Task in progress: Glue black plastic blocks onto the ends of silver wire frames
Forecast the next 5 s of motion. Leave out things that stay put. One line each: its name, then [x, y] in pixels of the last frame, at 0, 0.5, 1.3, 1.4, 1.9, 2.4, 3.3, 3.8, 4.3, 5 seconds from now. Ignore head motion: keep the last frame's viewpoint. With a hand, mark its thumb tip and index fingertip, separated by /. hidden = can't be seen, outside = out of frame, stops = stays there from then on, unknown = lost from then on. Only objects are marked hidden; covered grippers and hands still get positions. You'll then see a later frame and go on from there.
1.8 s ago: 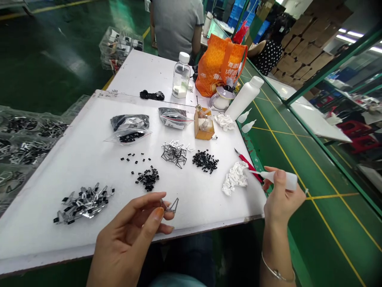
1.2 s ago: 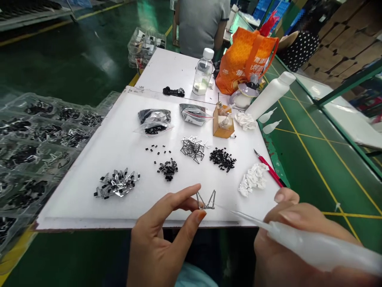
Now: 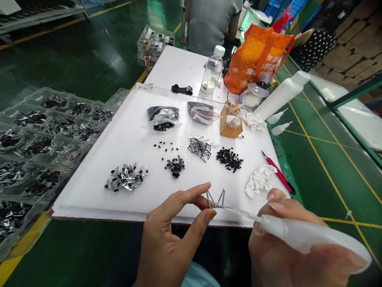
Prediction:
white glue bottle with long nozzle: [307, 238] [307, 237] [306, 236] [306, 236] [307, 237] [312, 240] [320, 237] [315, 232] [319, 234] [311, 233]
right hand: [349, 260]/[271, 214] [347, 258]/[273, 214] [344, 258]/[272, 214] [342, 259]/[272, 215] [348, 266]/[272, 214] outside/[270, 219] [360, 219]/[279, 179] outside/[283, 212] outside/[286, 214] [374, 267]/[279, 212]

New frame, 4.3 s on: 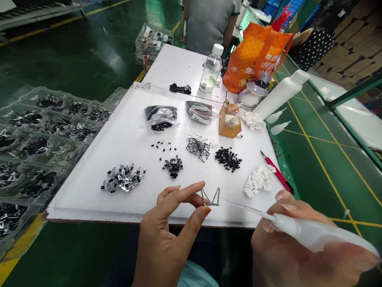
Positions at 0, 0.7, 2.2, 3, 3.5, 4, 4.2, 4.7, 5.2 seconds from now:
silver wire frame: [210, 199] [210, 199] [138, 186] [164, 184] [186, 192] [200, 196] [202, 196] [202, 195] [213, 195]
white glue bottle with long nozzle: [318, 236] [310, 234] [189, 165] [230, 198] [241, 199] [247, 201] [247, 201] [241, 201] [237, 205]
small black plastic block: hidden hidden hidden [217, 193] [231, 192] [228, 193] [228, 193] [226, 191] [216, 200]
left hand: [203, 204]/[206, 184] [204, 203]/[205, 184] [135, 191]/[125, 175] [163, 184]/[159, 172] [183, 191]/[182, 177] [197, 198]/[200, 180] [200, 199]/[203, 182] [202, 197]/[204, 191] [211, 201]/[213, 195]
right hand: outside/[285, 215] [374, 270]/[278, 213] [183, 170]/[184, 171] [217, 193]/[214, 189] [231, 191]/[230, 190] [227, 193]/[231, 191] [226, 193]/[231, 193] [225, 190]/[228, 192] [215, 198]/[216, 200]

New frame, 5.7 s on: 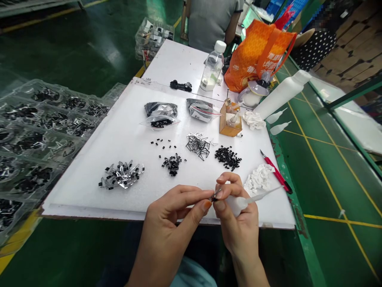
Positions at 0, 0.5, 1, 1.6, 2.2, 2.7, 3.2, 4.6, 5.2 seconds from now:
silver wire frame: [216, 195] [217, 195] [218, 195] [211, 199] [196, 211] [191, 195] [193, 195] [198, 203] [197, 196]
white glue bottle with long nozzle: [238, 205] [238, 205] [241, 206] [253, 164] [251, 115] [258, 189] [276, 172] [248, 168] [257, 169]
small black plastic block: [214, 199] [215, 199] [215, 200] [205, 195] [190, 199] [185, 190] [188, 191] [193, 192] [192, 188]
thin metal needle: hidden hidden hidden hidden [236, 106] [221, 179] hidden hidden hidden
left hand: [211, 199]/[216, 188] [212, 202]/[218, 191] [213, 203]/[220, 192] [210, 193]/[208, 192] [196, 196]/[195, 203] [189, 188]/[185, 193] [189, 190]/[187, 195] [195, 193]/[188, 196] [197, 189]/[191, 182]
right hand: [213, 198]/[216, 200] [213, 198]/[217, 199] [213, 200]/[220, 202] [259, 141]/[242, 138] [235, 108]/[234, 114] [275, 161]/[256, 171] [292, 143]/[273, 150] [233, 163]/[237, 169] [241, 161]/[239, 159]

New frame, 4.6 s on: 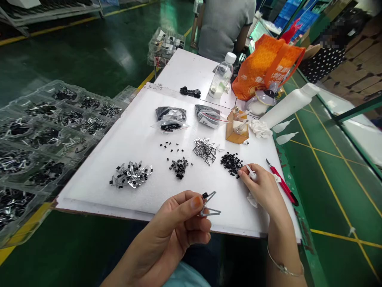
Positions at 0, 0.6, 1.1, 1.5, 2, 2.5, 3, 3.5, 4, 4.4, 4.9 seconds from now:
silver wire frame: [209, 206] [207, 200] [203, 192] [206, 192] [207, 198] [208, 203] [214, 208] [217, 210] [218, 211] [220, 212] [219, 209]
white glue bottle with long nozzle: [254, 175] [264, 177] [264, 209] [252, 217] [245, 219] [244, 224] stops
small black plastic block: [205, 195] [202, 191] [196, 188] [199, 194] [198, 200] [199, 205] [206, 210] [209, 213] [212, 214] [215, 217] [214, 213]
small black plastic block: hidden [245, 166] [256, 193] [244, 201] [237, 200] [232, 204] [226, 212] [223, 212] [223, 209] stops
left hand: [207, 197]/[198, 199] [208, 193]/[200, 186] [210, 188]/[204, 187] [216, 194]/[205, 197] [211, 199]/[203, 209] [211, 203]/[203, 215] [208, 211]/[210, 217] [206, 211]/[214, 219] [206, 212]/[217, 219] [208, 216]/[218, 222] [209, 211]/[219, 217]
right hand: [240, 170]/[243, 176] [248, 168]/[245, 166] [255, 192]/[255, 193] [244, 200]/[243, 199] [238, 199]/[236, 195] [233, 202]/[233, 203] [225, 211]/[227, 212] [220, 213]/[224, 214] [225, 210]/[234, 206] [226, 209]/[236, 199] [224, 208]/[236, 192]

